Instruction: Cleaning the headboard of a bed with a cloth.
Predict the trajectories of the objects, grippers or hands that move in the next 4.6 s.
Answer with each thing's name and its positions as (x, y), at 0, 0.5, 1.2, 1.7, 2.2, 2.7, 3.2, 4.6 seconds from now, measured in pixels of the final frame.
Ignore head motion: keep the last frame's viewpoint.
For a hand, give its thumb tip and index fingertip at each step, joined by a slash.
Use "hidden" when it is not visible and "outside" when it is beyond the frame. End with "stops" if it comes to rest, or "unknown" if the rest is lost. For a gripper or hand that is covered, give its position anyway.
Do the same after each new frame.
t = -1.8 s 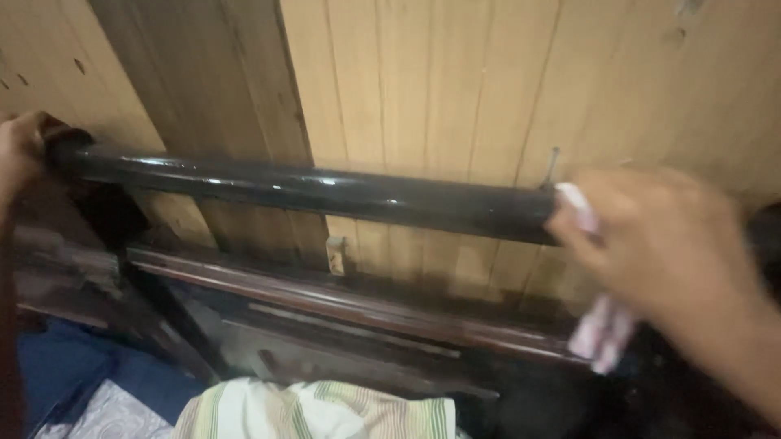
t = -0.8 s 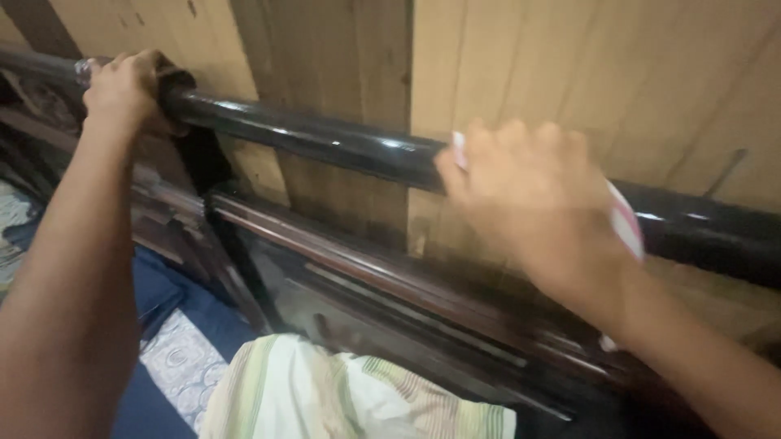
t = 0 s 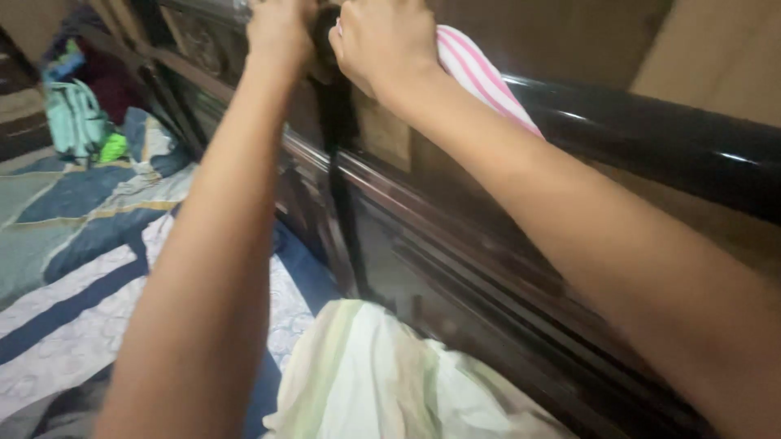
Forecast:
pink and white striped cloth: (473, 68) (587, 118) outside outside (684, 325) (394, 130) (405, 130) outside
left hand: (320, 69)/(304, 13) (312, 67)/(300, 38) (327, 72)/(324, 10) (324, 90)/(323, 17) (318, 83)/(314, 9) (318, 73)/(311, 6) (336, 70)/outside (334, 79)/(333, 8)

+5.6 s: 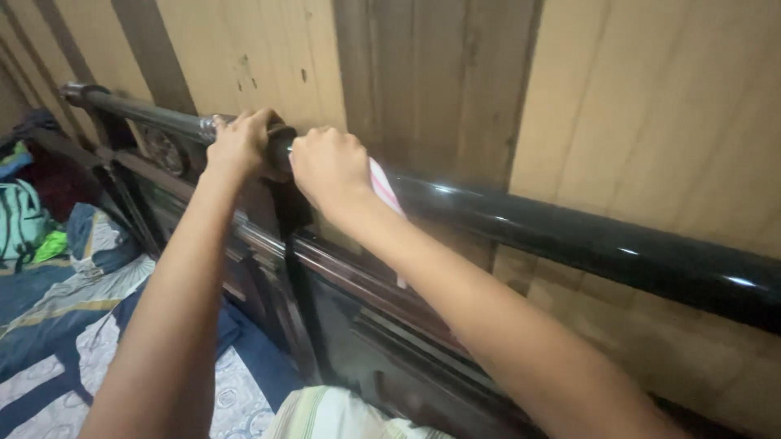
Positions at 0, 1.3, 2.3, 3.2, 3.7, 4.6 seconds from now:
pink and white striped cloth: (384, 189) (653, 364) outside outside hidden outside
left hand: (280, 177)/(276, 122) (267, 171)/(271, 118) (699, 334)/(725, 227) (650, 306)/(647, 246) (636, 316)/(648, 258) (629, 309)/(647, 269)
right hand: (300, 151)/(317, 157) (649, 273)/(665, 242) outside outside unknown

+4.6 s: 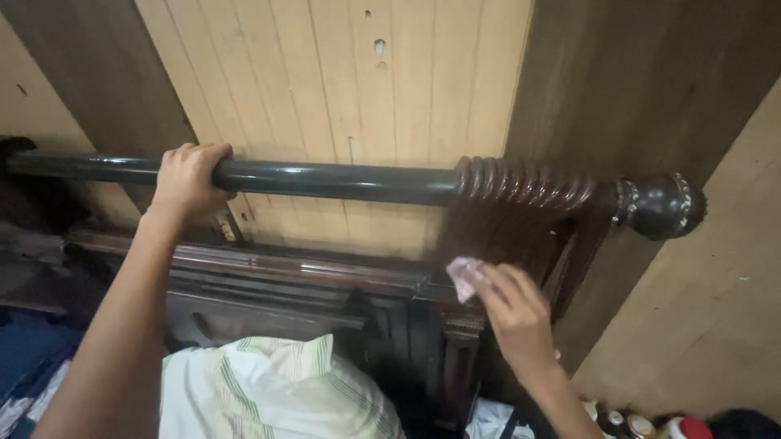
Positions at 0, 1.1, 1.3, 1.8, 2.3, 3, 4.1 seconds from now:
pink and white striped cloth: (464, 277) (482, 229) (464, 270) (473, 247) (523, 318) (562, 321) (661, 204)
left hand: (228, 190)/(227, 166) (229, 192)/(228, 165) (231, 195)/(229, 164) (228, 194)/(223, 168) (230, 194)/(225, 171) (446, 259)/(429, 184) (616, 216)/(605, 188)
right hand: (493, 289)/(474, 268) (490, 236)/(479, 221) (479, 285)/(464, 266) (482, 254)/(468, 236) (509, 297)/(521, 259) (571, 296)/(554, 275) (745, 173)/(763, 175)

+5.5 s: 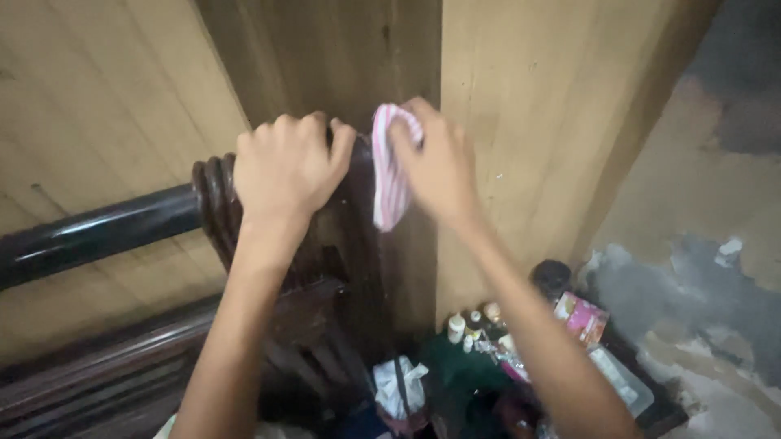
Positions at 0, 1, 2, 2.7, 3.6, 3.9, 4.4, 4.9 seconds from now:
pink and white striped cloth: (390, 165) (403, 180) (389, 182) (397, 168) (385, 165) (386, 178) (395, 162) (392, 175)
right hand: (398, 125)/(399, 102) (409, 127)/(423, 111) (393, 121)/(391, 107) (394, 154)/(400, 118) (393, 138)/(394, 112) (385, 122)/(385, 102) (407, 110)/(390, 122) (380, 102)/(382, 101)

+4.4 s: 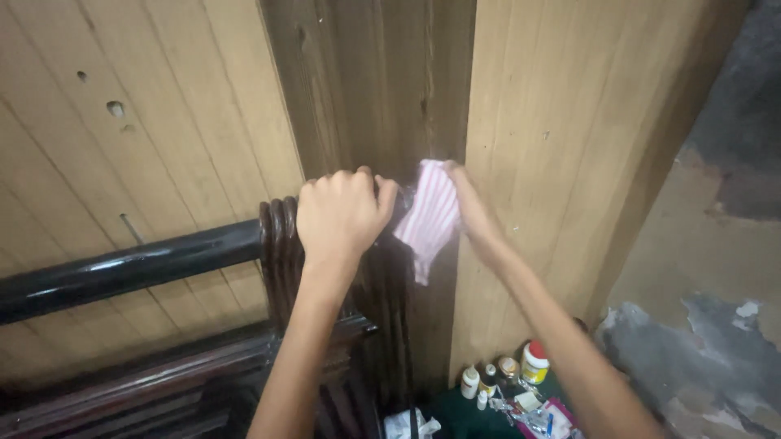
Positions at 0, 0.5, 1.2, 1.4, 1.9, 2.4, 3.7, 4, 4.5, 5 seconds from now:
pink and white striped cloth: (430, 213) (426, 224) (413, 225) (424, 221) (426, 209) (413, 204) (415, 201) (423, 199) (408, 197) (426, 188)
right hand: (443, 170)/(426, 179) (421, 163)/(422, 161) (420, 170)/(420, 161) (417, 159)/(421, 167) (453, 178)/(439, 173) (425, 172)/(430, 162) (434, 164)/(430, 165) (446, 161)/(442, 178) (429, 172)/(425, 166) (449, 155)/(447, 175)

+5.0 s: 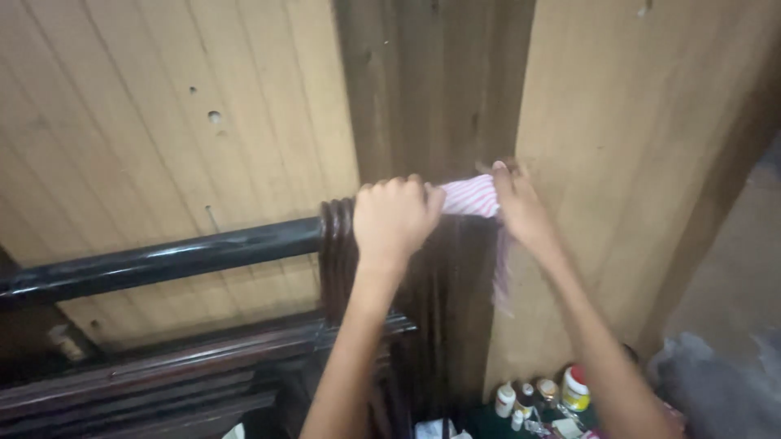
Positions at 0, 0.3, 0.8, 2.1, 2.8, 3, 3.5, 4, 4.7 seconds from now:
pink and white striped cloth: (473, 199) (459, 195) (462, 189) (482, 204) (480, 201) (500, 257) (490, 209) (496, 208) (494, 192)
right hand: (499, 168)/(495, 187) (479, 193)/(477, 178) (473, 181)/(467, 191) (504, 190)/(493, 191) (484, 193)/(486, 184) (479, 185)/(475, 194) (488, 241)/(490, 199) (494, 206)/(502, 192) (495, 207)/(492, 184)

